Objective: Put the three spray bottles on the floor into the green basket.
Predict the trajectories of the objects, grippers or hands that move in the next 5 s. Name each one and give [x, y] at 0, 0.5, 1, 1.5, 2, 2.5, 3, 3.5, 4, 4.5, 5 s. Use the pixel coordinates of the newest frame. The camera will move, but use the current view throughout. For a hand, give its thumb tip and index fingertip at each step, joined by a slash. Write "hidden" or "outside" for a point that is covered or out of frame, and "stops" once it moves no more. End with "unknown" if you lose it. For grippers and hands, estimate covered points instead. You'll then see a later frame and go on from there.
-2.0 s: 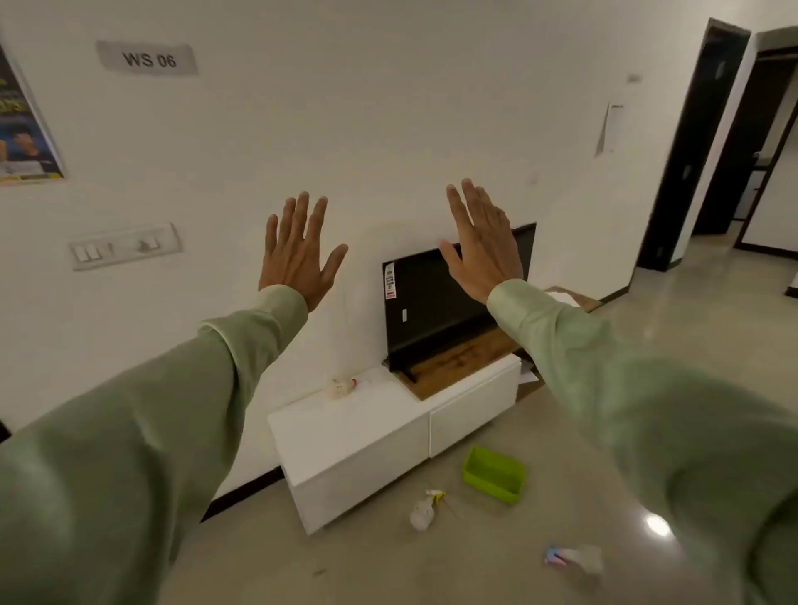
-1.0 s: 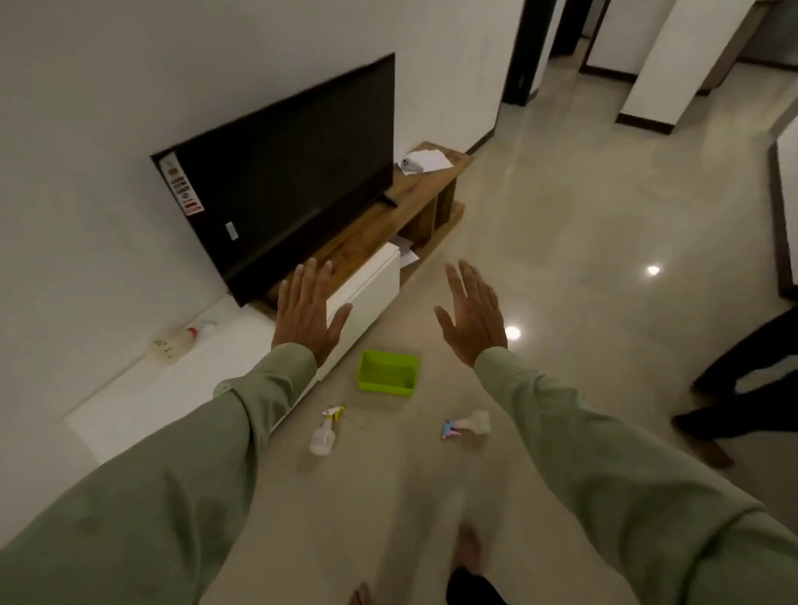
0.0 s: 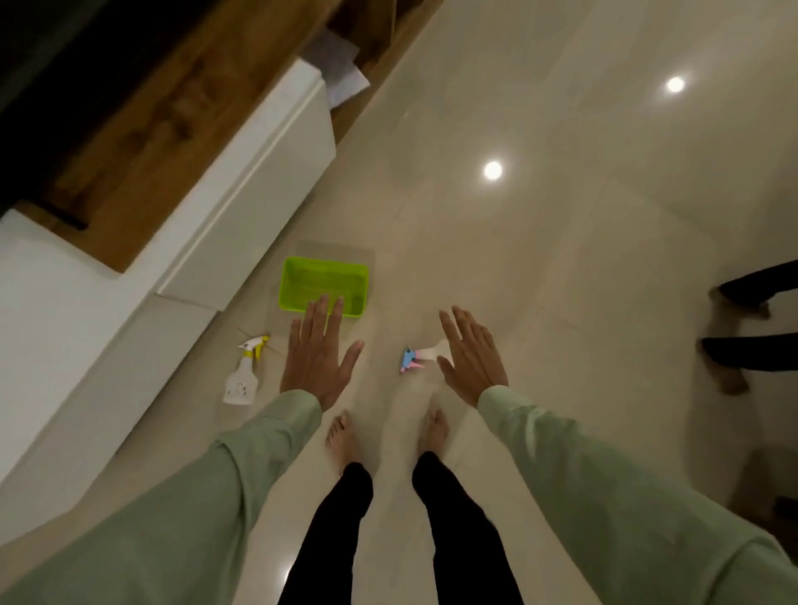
spray bottle with blue and pink trigger: [426, 358] [426, 358] [420, 345] [368, 280] [344, 273] [350, 274] stops
spray bottle with yellow and white trigger: [243, 377] [243, 377] [243, 377] [243, 377] [243, 377] [243, 377] [243, 377] [243, 377] [243, 377] [241, 383] [273, 324]
left hand: [357, 342]/[337, 300] [383, 345]/[372, 321] [378, 341]/[366, 319] [332, 276]/[315, 257] [314, 280]/[301, 260] [318, 280]/[306, 261] [321, 277]/[309, 258] [294, 301]/[275, 282] [233, 362]/[214, 346] [205, 381]/[193, 367] [225, 344]/[213, 328]
right hand: [441, 356]/[446, 312] [438, 369]/[431, 338] [421, 355]/[423, 344] [365, 277]/[368, 274] [340, 277]/[347, 269] [346, 277]/[356, 275] [345, 280]/[364, 270] [329, 289]/[343, 274] [251, 354]/[275, 335] [228, 369]/[243, 370] [264, 323]/[266, 311]

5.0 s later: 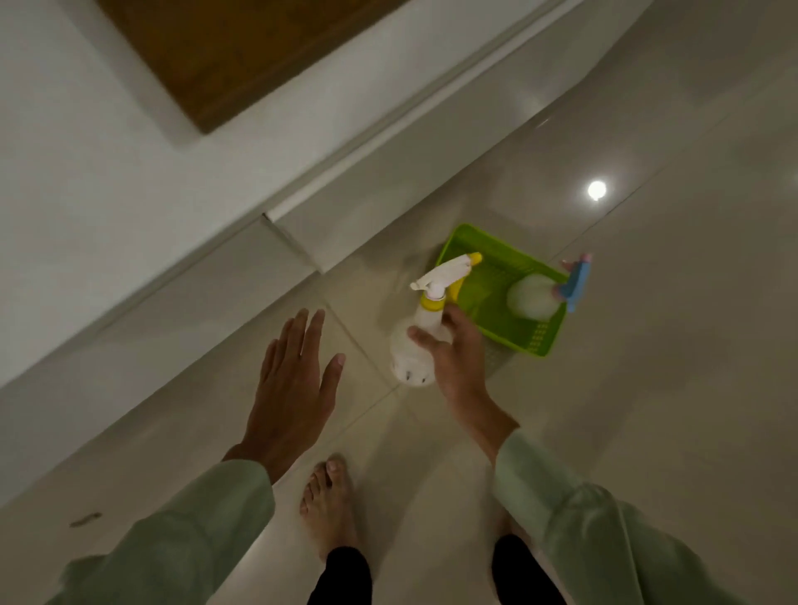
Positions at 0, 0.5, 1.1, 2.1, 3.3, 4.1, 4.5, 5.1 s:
spray bottle with yellow and white trigger: [421, 339] [474, 261] stops
spray bottle with red collar and white trigger: hidden hidden hidden hidden outside [667, 294] [529, 295] [510, 300]
left hand: [336, 355]/[319, 312] [423, 289]/[407, 252] [412, 298]/[393, 257] unknown
right hand: [408, 334]/[419, 312] [472, 272]/[483, 253] [489, 306]/[510, 266] unknown

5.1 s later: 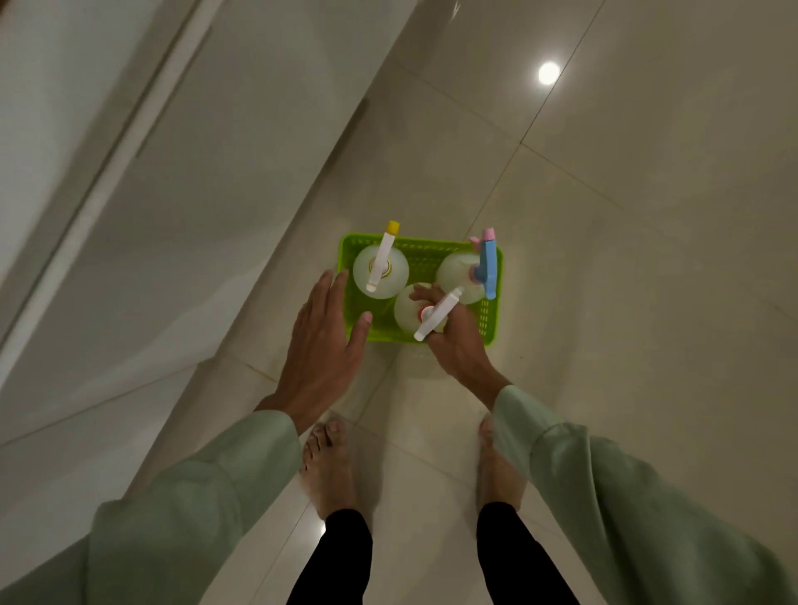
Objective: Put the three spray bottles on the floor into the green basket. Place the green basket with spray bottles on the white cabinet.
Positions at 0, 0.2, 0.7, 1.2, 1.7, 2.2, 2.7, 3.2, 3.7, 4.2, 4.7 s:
spray bottle with yellow and white trigger: [380, 269] [380, 269] [388, 265] [379, 262] [381, 263] [376, 265] [376, 265] [376, 265] [376, 265] [376, 265] [362, 276]
left hand: [365, 312]/[342, 270] [374, 302]/[348, 264] [395, 264]/[378, 262] [380, 254]/[365, 261] [392, 255]/[363, 253] [370, 282]/[343, 285] [359, 272]/[349, 285] [352, 282]/[347, 294] [339, 281]/[335, 280] [329, 261]/[328, 258] unknown
right hand: [425, 318]/[420, 299] [433, 343]/[428, 296] [485, 277]/[508, 257] [483, 266]/[483, 265] [483, 259]/[485, 270] [441, 295]/[466, 314] [423, 314]/[431, 304] [419, 317]/[428, 307] [482, 306]/[492, 309] [521, 274]/[497, 270] [504, 269]/[474, 264]

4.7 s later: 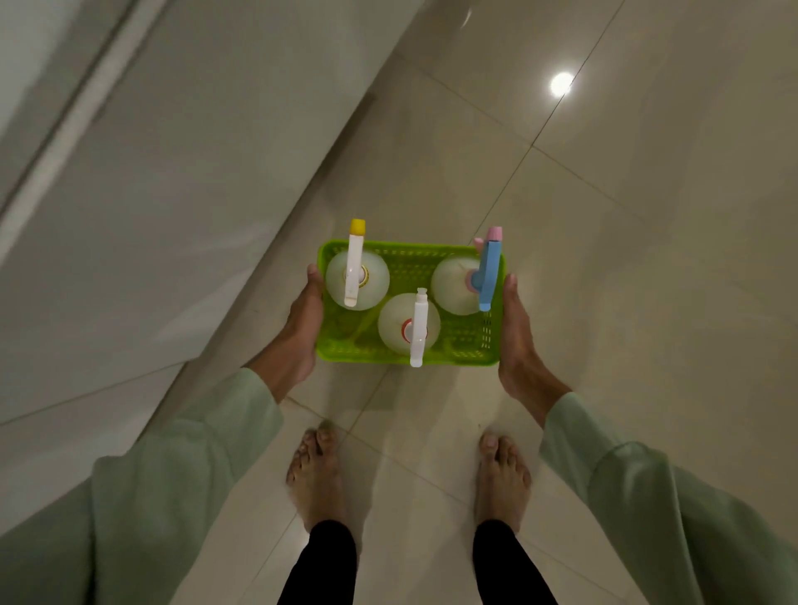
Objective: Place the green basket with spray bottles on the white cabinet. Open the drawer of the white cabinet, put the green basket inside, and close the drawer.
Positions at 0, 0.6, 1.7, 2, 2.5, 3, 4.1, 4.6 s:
spray bottle with blue and pink trigger: [465, 282] [479, 336] hidden outside outside stops
spray bottle with yellow and white trigger: [358, 277] [165, 426] hidden outside outside stops
spray bottle with red collar and white trigger: [409, 324] [363, 490] hidden hidden outside stops
green plastic basket: [410, 303] [336, 455] hidden outside outside outside stops
white cabinet drawer: [62, 443] [62, 443] [62, 443] [62, 443] [62, 443] [62, 443] [21, 589] outside
right hand: [510, 275]/[477, 269] [573, 295]/[515, 271] unknown

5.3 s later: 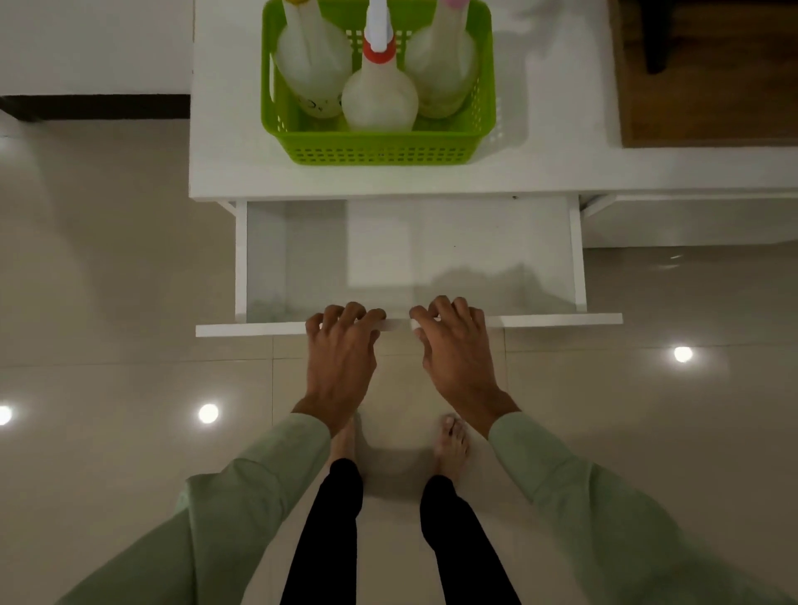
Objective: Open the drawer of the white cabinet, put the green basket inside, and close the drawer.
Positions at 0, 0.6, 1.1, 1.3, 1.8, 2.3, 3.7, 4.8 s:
spray bottle with blue and pink trigger: [443, 60] [443, 60] [443, 60] [443, 60] [459, 94] [474, 232] [433, 287] [428, 263]
spray bottle with yellow and white trigger: [312, 56] [312, 56] [312, 56] [312, 56] [319, 92] [341, 229] [355, 284] [348, 257]
spray bottle with red collar and white trigger: [379, 87] [379, 87] [379, 87] [379, 87] [390, 138] [408, 283] [393, 316] [387, 290]
green plastic basket: [378, 85] [378, 85] [378, 85] [382, 85] [389, 128] [408, 262] [393, 303] [388, 275]
white cabinet drawer: [409, 324] [409, 383] stops
left hand: [368, 333]/[376, 315] [382, 383]/[373, 357] [258, 78]/[240, 78] [293, 97]/[269, 82] [272, 173]/[270, 122] [305, 302]/[304, 265] [332, 340]/[329, 325] [329, 386]/[330, 391]
right hand: [430, 330]/[420, 314] [420, 385]/[419, 372] [510, 82]/[520, 93] [471, 78]/[497, 60] [506, 166]/[493, 115] [516, 307]/[511, 258] [461, 325]/[465, 318] [483, 384]/[486, 398]

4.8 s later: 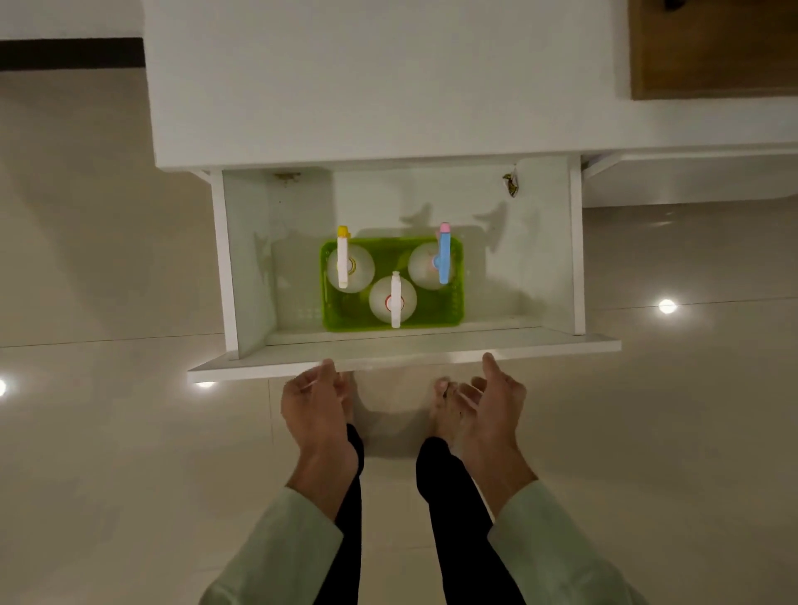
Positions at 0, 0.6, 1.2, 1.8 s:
white cabinet drawer: [405, 357] [403, 322] [393, 210] [385, 174]
left hand: [328, 365]/[329, 369] [354, 322]/[348, 328] [324, 197]/[318, 211] [299, 142]/[323, 163]
right hand: [483, 357]/[485, 369] [451, 322]/[455, 319] [436, 209]/[452, 207] [440, 162]/[444, 155]

